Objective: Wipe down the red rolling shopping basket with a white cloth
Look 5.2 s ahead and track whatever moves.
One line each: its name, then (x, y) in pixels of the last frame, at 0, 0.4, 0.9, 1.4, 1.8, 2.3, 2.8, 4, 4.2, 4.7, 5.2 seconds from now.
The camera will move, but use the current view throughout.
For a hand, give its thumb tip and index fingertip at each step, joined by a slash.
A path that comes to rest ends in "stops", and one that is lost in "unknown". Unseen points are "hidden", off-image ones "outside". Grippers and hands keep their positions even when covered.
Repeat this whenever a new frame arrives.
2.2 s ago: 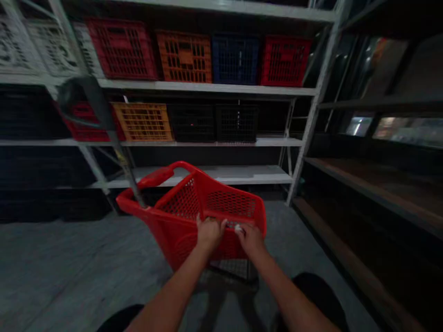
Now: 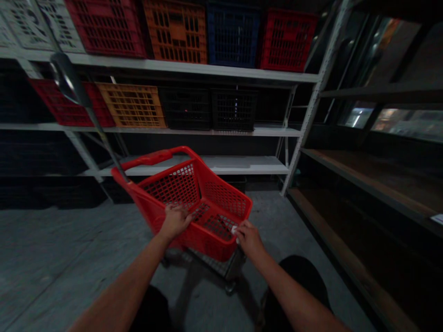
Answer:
red rolling shopping basket: (190, 201) (190, 203) (189, 203) (192, 205) (197, 205) (198, 208) (198, 207) (196, 207) (197, 206) (200, 205) (201, 204)
small white cloth: (235, 230) (233, 229) (244, 211) (249, 217) (233, 235) (251, 216) (237, 220) (229, 242) (229, 222) (218, 238) (218, 237)
left hand: (192, 214)/(188, 222) (193, 212)/(192, 216) (235, 239)/(227, 241) (234, 254)/(225, 252) (224, 257)/(213, 254) (213, 259)/(204, 251) (230, 242)/(221, 246) (220, 246)/(209, 250) (218, 246)/(206, 250) (213, 249)/(208, 247) (216, 248)/(212, 245)
right hand: (237, 231)/(233, 234) (236, 230)/(232, 232) (245, 212)/(241, 214) (250, 216)/(247, 217) (235, 238)/(230, 238) (254, 214)/(251, 214) (239, 221)/(237, 221) (232, 242)/(226, 241) (231, 222)/(226, 222) (219, 243)/(212, 244) (221, 243)/(213, 244)

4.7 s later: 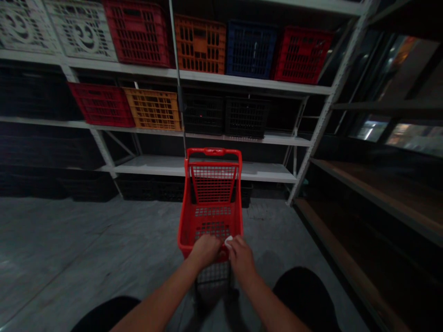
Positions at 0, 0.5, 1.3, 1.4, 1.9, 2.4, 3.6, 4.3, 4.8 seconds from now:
red rolling shopping basket: (212, 207) (213, 206) (204, 209) (203, 211) (204, 213) (204, 214) (205, 213) (204, 214) (200, 215)
small white cloth: (228, 241) (229, 240) (224, 232) (223, 238) (220, 237) (217, 227) (226, 213) (235, 195) (248, 188)
left hand: (223, 252)/(218, 249) (225, 251)/(221, 248) (226, 248)/(220, 247) (224, 247)/(221, 249) (219, 251)/(215, 253) (209, 255)/(204, 257) (204, 245)/(202, 243) (192, 243)/(188, 243) (168, 249)/(166, 248)
right hand: (229, 246)/(222, 246) (232, 246)/(224, 246) (228, 233)/(222, 233) (225, 239)/(219, 239) (224, 238)/(217, 239) (220, 232)/(213, 233) (227, 218)/(218, 214) (231, 201)/(226, 205) (252, 189)/(246, 188)

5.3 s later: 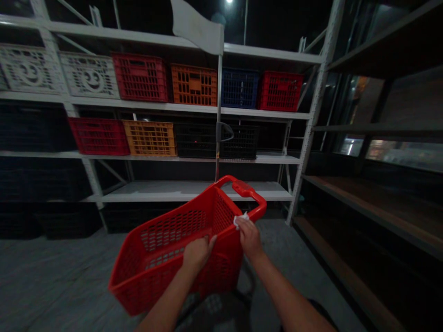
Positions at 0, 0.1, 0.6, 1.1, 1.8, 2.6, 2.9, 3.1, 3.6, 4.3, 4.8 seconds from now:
red rolling shopping basket: (190, 244) (192, 242) (194, 240) (195, 241) (195, 242) (194, 243) (196, 243) (196, 243) (197, 241) (194, 240) (197, 237)
small white cloth: (239, 219) (227, 229) (266, 216) (248, 224) (270, 206) (246, 224) (258, 204) (255, 200) (250, 237) (269, 206) (263, 228)
left hand: (214, 238)/(207, 244) (214, 237)/(207, 243) (212, 240)/(204, 246) (213, 239)/(205, 247) (215, 240)/(205, 248) (209, 245)/(200, 251) (205, 248)/(196, 256) (206, 246)/(198, 254) (207, 245)/(198, 252) (202, 244)/(194, 252) (248, 228)/(244, 232)
right hand: (241, 228)/(232, 222) (231, 237)/(222, 232) (269, 223)/(263, 218) (253, 231)/(247, 226) (274, 213)/(270, 206) (250, 221)/(248, 227) (261, 207)/(263, 211) (257, 210)/(258, 213) (254, 244)/(247, 241) (273, 213)/(270, 210) (262, 236)/(260, 233)

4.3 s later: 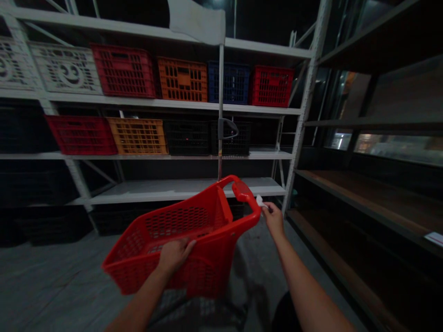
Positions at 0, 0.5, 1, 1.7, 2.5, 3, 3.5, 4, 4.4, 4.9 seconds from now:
red rolling shopping basket: (186, 238) (187, 235) (189, 236) (186, 233) (186, 234) (188, 234) (190, 232) (193, 234) (193, 227) (193, 226)
small white cloth: (260, 201) (253, 222) (239, 211) (231, 210) (223, 209) (223, 209) (229, 206) (247, 220) (239, 220) (229, 220)
left hand: (194, 242)/(187, 250) (238, 224)/(235, 228) (219, 229)/(218, 238) (216, 234)/(216, 243) (205, 240)/(206, 250) (199, 238)/(200, 249) (191, 236)/(194, 247) (197, 227)/(200, 227) (217, 227)/(209, 233) (214, 228)/(208, 234)
right hand: (263, 208)/(261, 205) (252, 231)/(250, 228) (242, 213)/(237, 213) unknown

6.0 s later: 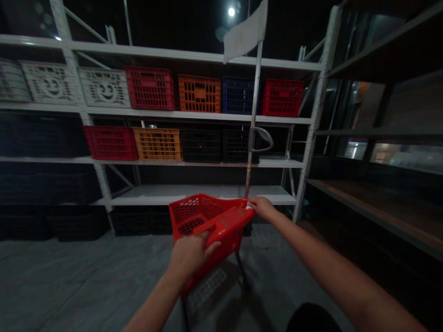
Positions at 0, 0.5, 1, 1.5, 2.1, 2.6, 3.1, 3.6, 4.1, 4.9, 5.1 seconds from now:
small white cloth: (250, 206) (239, 213) (217, 213) (234, 218) (254, 209) (232, 216) (249, 221) (264, 211) (260, 213) (248, 218) (239, 227)
left hand: (217, 241)/(208, 234) (225, 227)/(211, 213) (227, 229)/(214, 217) (226, 229)/(214, 216) (225, 227)/(214, 215) (226, 226)/(215, 215) (230, 223)/(219, 215) (230, 222)/(221, 215) (228, 223)/(220, 215) (209, 225)/(205, 211) (225, 229)/(223, 217)
right hand: (249, 204)/(248, 207) (242, 215)/(241, 216) (222, 213)/(221, 215) (237, 221)/(232, 220) (261, 214)/(257, 216) (237, 219)/(233, 220) (248, 230)/(243, 222) (270, 214)/(265, 211) (261, 208)/(257, 209) (252, 218)/(245, 217) (244, 226)/(237, 226)

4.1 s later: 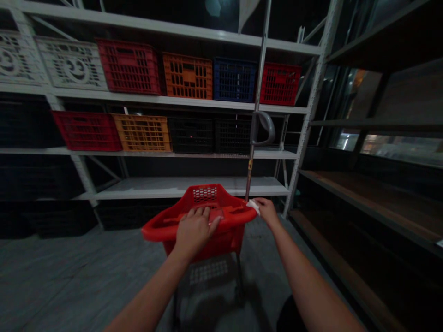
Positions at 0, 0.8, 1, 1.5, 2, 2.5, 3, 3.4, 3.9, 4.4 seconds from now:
red rolling shopping basket: (203, 221) (203, 225) (204, 226) (204, 226) (206, 227) (208, 229) (206, 231) (206, 236) (208, 237) (211, 238)
small white cloth: (253, 206) (240, 212) (231, 222) (219, 226) (225, 222) (236, 226) (232, 227) (233, 225) (213, 232) (222, 235)
left hand: (219, 218)/(211, 210) (199, 221)/(195, 206) (216, 225)/(214, 212) (209, 224)/(209, 205) (204, 225)/(206, 208) (227, 227)/(221, 229) (223, 232)/(214, 240) (206, 243)/(197, 251) (187, 248)/(180, 255) (167, 249)/(166, 254)
right hand: (254, 201)/(250, 202) (244, 212)/(238, 211) (236, 221)/(229, 221) (219, 228)/(219, 233) (230, 229)/(226, 231) (236, 227)/(235, 228) (232, 229)/(230, 230) (232, 225)/(230, 224) (221, 234)/(215, 234) (227, 232)/(223, 235)

